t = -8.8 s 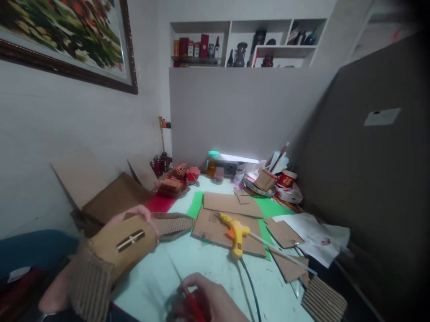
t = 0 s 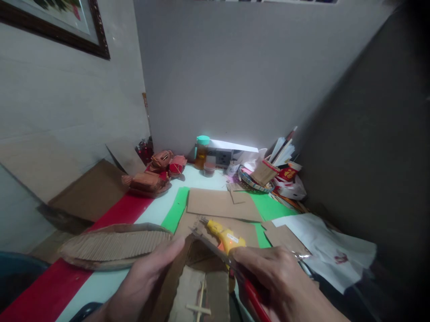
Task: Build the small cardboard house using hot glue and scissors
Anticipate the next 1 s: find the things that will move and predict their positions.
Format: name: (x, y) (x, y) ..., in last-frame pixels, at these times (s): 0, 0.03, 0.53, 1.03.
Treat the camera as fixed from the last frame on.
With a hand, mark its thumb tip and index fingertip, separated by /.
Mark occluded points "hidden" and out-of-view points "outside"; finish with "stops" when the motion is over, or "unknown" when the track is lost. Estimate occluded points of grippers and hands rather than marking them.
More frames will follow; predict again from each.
small cardboard house: (196, 286) (196, 286) (195, 298) (205, 314)
red-handled scissors: (232, 267) (232, 268) (256, 253) (239, 268)
left hand: (184, 259)/(173, 238) (183, 260)/(173, 237) (194, 247)/(213, 258) (211, 258)/(218, 269)
right hand: (247, 288)/(250, 301) (247, 288)/(250, 301) (239, 252)/(254, 273) (219, 281)/(230, 286)

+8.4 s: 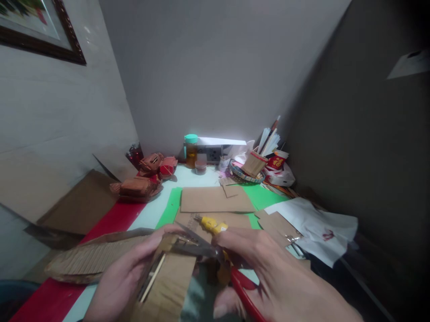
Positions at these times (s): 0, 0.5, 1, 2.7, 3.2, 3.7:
small cardboard house: hidden hidden (164, 288) outside stops
red-handled scissors: (225, 261) (225, 259) (235, 248) (211, 277) (218, 263) (211, 271)
right hand: (212, 301)/(228, 277) (217, 277)/(233, 279) (217, 253)/(244, 261) (221, 274)/(205, 253) (231, 257)/(214, 242) (226, 281)/(204, 247)

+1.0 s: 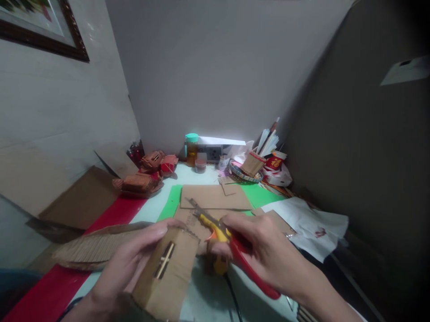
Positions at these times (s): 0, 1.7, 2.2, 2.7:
small cardboard house: (165, 272) outside stops
red-handled scissors: (230, 240) (208, 264) (215, 252) (208, 259)
left hand: (174, 222)/(183, 226) (152, 252)/(138, 227) unknown
right hand: (214, 244)/(239, 252) (217, 261)/(203, 242) (227, 247)/(211, 233) (222, 268)/(202, 237)

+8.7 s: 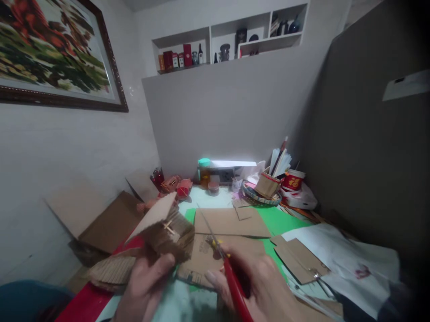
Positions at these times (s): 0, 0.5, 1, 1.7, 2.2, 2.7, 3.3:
small cardboard house: (165, 232) (186, 240) (200, 255) (195, 270) (195, 270) (195, 270) (205, 257)
red-handled scissors: (224, 258) (242, 251) (241, 250) (219, 261) (215, 264) (235, 235) (240, 227)
left hand: (171, 246)/(169, 226) (191, 239)/(176, 219) (202, 258)/(195, 234) (180, 249)/(176, 217) (169, 243)/(163, 215) unknown
right hand: (209, 265)/(215, 270) (220, 253)/(226, 254) (223, 256)/(227, 252) (222, 268)/(215, 240) (224, 267)/(214, 243) (242, 247)/(235, 222) (245, 238)/(239, 216)

